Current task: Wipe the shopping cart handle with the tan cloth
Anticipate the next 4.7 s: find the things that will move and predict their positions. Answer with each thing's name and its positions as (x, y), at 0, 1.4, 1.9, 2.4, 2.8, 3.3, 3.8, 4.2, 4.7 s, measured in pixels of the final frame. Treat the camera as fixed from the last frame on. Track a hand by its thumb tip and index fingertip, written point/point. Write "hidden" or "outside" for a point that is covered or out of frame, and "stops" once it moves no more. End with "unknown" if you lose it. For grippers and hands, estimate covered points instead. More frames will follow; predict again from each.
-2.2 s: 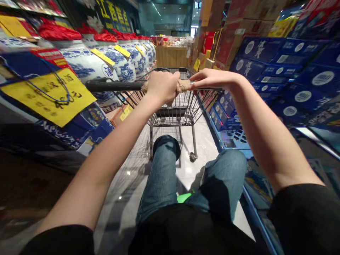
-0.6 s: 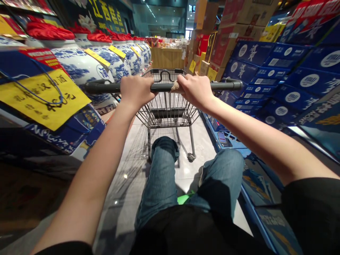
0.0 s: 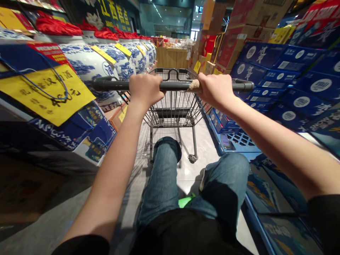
tan cloth: (195, 86) (201, 91) (205, 90) (210, 91) (222, 92) (224, 91) (233, 69) (163, 71) (168, 73)
left hand: (162, 90)/(159, 87) (157, 91)/(155, 90) (156, 91)/(152, 90) (155, 91)/(152, 90) (156, 91)/(153, 90) (155, 92)/(153, 90) (155, 93)/(153, 91) (155, 94)/(153, 92) (162, 98)/(155, 95)
right hand: (195, 91)/(199, 87) (204, 101)/(206, 99) (208, 102)/(210, 100) (214, 102)/(215, 101) (221, 95)/(226, 93) (222, 92)/(226, 92) (225, 71)/(222, 74) (159, 81)/(162, 75) (168, 84)/(172, 81)

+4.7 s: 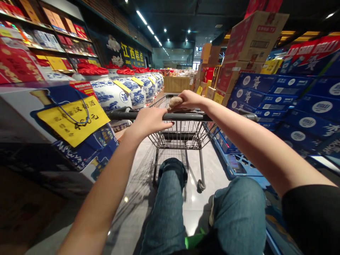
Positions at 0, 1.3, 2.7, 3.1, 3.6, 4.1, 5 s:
tan cloth: (176, 103) (178, 101) (173, 94) (171, 103) (171, 104) (167, 104) (170, 103)
left hand: (170, 123)/(164, 120) (177, 104)/(175, 100) (173, 102)/(171, 97) (172, 109)/(170, 104) (172, 111)/(169, 108) (168, 110)/(165, 106) (171, 111)/(169, 109)

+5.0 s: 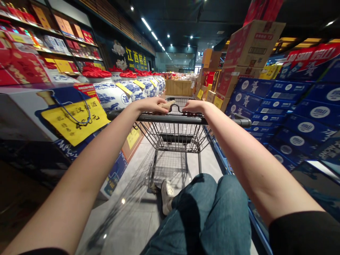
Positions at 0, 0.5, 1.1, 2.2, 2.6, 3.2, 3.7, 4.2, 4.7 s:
tan cloth: (167, 106) (167, 105) (167, 105) (164, 108) (170, 101) (185, 110) (188, 110) (201, 110) (198, 109)
left hand: (168, 113)/(166, 111) (166, 111)/(166, 110) (161, 111)/(167, 109) (159, 112)/(163, 112) (166, 108)/(171, 102) (174, 109)/(175, 107) (173, 107)/(175, 108) stops
right hand: (183, 113)/(186, 116) (183, 113)/(185, 115) (183, 112)/(186, 115) (183, 112)/(185, 115) (172, 95)/(171, 100) (183, 108)/(182, 106) (184, 110)/(185, 110) (195, 114)/(197, 112) (197, 107)/(201, 107)

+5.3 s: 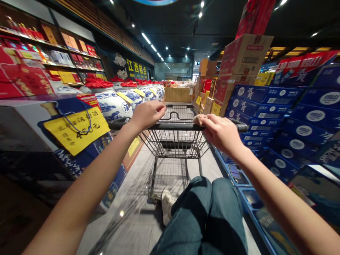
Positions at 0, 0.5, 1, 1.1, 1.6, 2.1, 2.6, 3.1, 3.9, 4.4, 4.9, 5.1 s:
tan cloth: (198, 120) (204, 119) (206, 127) (209, 128) (207, 128) (199, 130) (196, 132) (191, 135) (190, 135) (187, 137) (191, 134) (195, 132)
wire shopping cart: (177, 136) (177, 135) (176, 135) (176, 135) (175, 135) (169, 133) (167, 133) stops
left hand: (166, 109)/(166, 113) (168, 118)/(164, 126) (155, 117)/(153, 126) (149, 117)/(147, 126) (170, 126)/(172, 125) (188, 136)/(189, 142) (175, 140)/(179, 149) (176, 141)/(180, 149) stops
right hand: (206, 126)/(199, 122) (207, 125)/(204, 123) (213, 133)/(209, 131) (214, 135)/(210, 133) (214, 131)/(210, 132) (208, 132)/(204, 134) (205, 136)/(200, 135) (202, 137)/(193, 138) (203, 135)/(196, 139) (200, 141)/(190, 144) (202, 136)/(194, 140) (205, 133)/(199, 137)

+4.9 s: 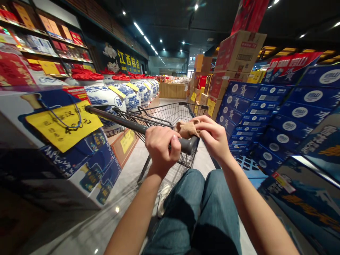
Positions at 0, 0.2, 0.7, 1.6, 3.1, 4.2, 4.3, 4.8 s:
tan cloth: (188, 129) (191, 127) (191, 127) (192, 118) (193, 127) (195, 125) (187, 131) (198, 129)
right hand: (198, 131)/(190, 135) (200, 128)/(195, 132) (201, 132)/(193, 134) (200, 123)/(194, 127) (202, 128)/(199, 132) (204, 130)/(192, 125) (199, 133)/(189, 133) (204, 146)/(195, 143)

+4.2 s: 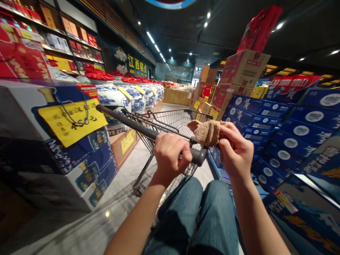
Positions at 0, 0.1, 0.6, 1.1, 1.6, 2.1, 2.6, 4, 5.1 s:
tan cloth: (206, 132) (198, 138) (209, 137) (209, 141) (192, 131) (197, 138) (202, 135) (217, 145) (215, 137)
wire shopping cart: (168, 135) (169, 135) (169, 135) (170, 136) (170, 135) (168, 135) (166, 135) (180, 135) (195, 136)
left hand: (185, 145)/(188, 153) (186, 145)/(187, 153) (188, 142)/(189, 150) (188, 143)/(189, 151) (187, 143)/(190, 151) (188, 144)/(190, 152) (190, 145)/(190, 153) (187, 143)/(188, 151) (203, 137)/(201, 135)
right hand: (214, 139)/(204, 132) (210, 141)/(199, 140) (213, 154)/(207, 151) (211, 156)/(208, 148) (204, 135)/(196, 134) (200, 134)/(200, 138) (208, 137)/(209, 141) (210, 159)/(211, 159) (209, 145)/(208, 141)

